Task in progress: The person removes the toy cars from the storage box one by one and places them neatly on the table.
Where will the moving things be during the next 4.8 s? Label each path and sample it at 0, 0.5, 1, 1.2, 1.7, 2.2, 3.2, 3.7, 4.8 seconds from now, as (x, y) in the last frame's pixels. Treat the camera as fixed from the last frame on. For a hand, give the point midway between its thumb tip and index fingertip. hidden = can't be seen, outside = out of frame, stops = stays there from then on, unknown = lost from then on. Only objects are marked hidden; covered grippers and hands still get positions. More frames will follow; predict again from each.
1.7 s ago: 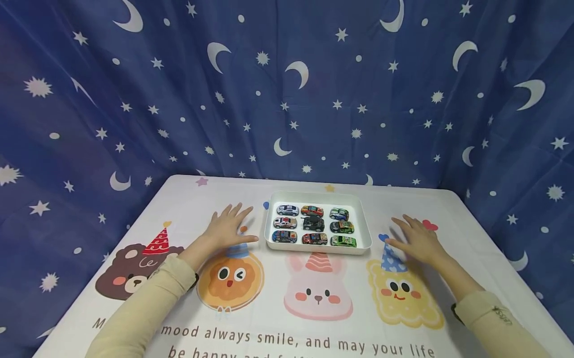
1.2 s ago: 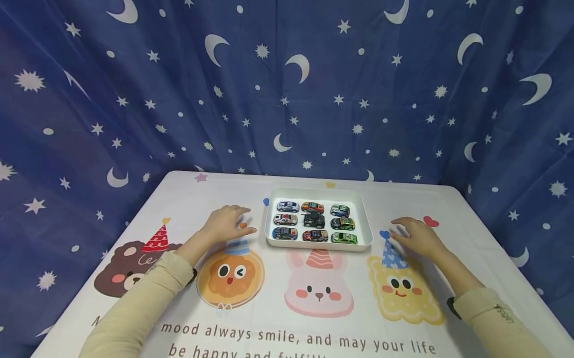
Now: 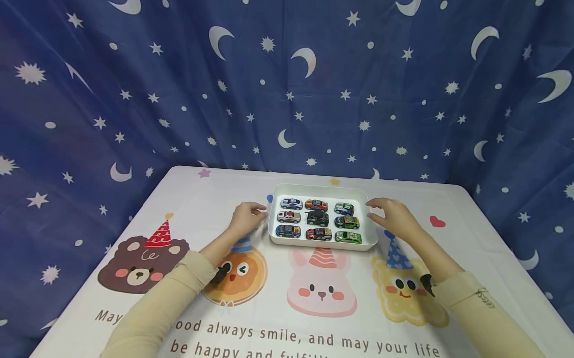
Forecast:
white and blue toy car: (291, 204) (291, 204) (291, 204) (291, 204) (291, 204) (290, 204) (295, 197) (302, 196) (341, 194)
right hand: (366, 211) (334, 202) (311, 196) (301, 194) (290, 198) (290, 203) (295, 198) (302, 196) (342, 193)

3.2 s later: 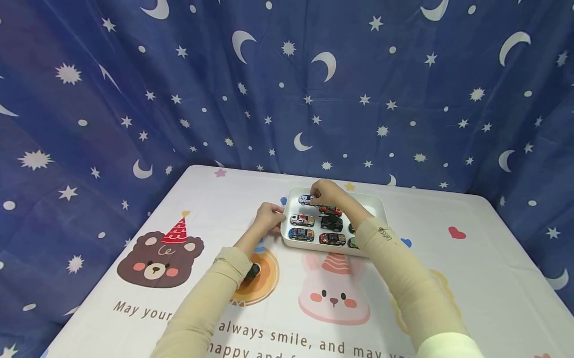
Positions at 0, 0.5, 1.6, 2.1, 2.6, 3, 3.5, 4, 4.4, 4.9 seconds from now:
white and blue toy car: (309, 200) (317, 199) (358, 199) (380, 202) (396, 208) (398, 210) (398, 216) stops
right hand: (310, 201) (317, 199) (358, 198) (381, 201) (394, 206) (397, 209) (398, 215) (397, 218) (396, 219) (395, 211)

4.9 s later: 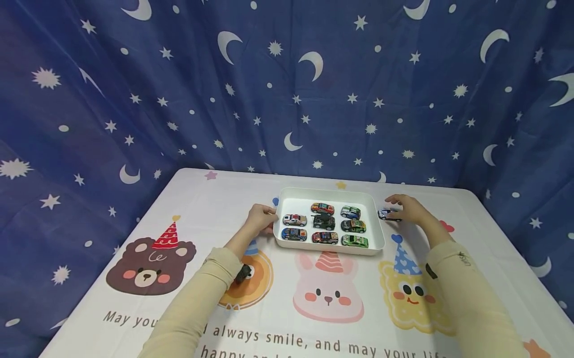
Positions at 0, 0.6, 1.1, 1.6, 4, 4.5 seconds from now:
white and red toy car: (294, 220) (294, 220) (294, 220) (294, 220) hidden (301, 208)
right hand: (385, 208) (366, 196) (333, 201) (307, 207) unknown

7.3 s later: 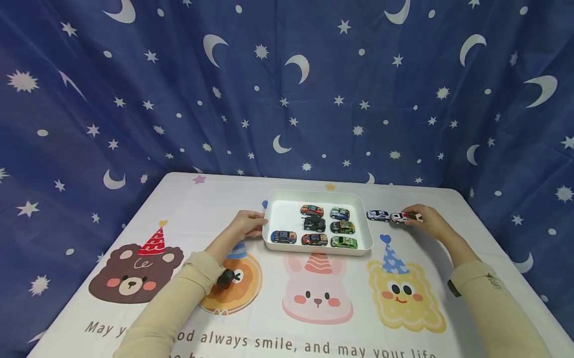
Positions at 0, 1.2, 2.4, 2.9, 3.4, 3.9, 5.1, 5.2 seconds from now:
right hand: (402, 216) (403, 220) (372, 207) (348, 207) (321, 214) (294, 224) (281, 237) (281, 237)

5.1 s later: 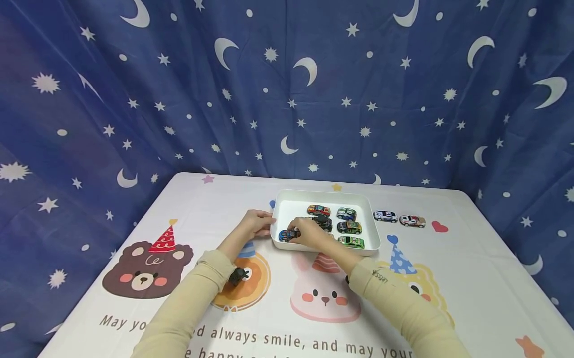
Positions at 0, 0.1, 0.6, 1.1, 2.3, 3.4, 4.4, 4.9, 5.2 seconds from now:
blue toy car with orange markings: (291, 235) (291, 235) (290, 231) (293, 227) (347, 227) (410, 227) (440, 226) stops
right hand: (288, 237) (288, 236) (287, 234) (290, 228) (343, 226) (406, 228) (435, 227) stops

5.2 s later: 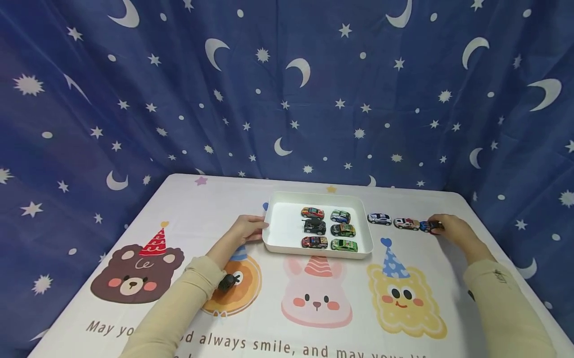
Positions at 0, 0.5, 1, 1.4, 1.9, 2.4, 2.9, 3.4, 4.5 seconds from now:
right hand: (431, 227) (430, 224) (414, 216) (391, 209) (361, 204) (333, 203) (317, 204) (311, 209) (311, 208)

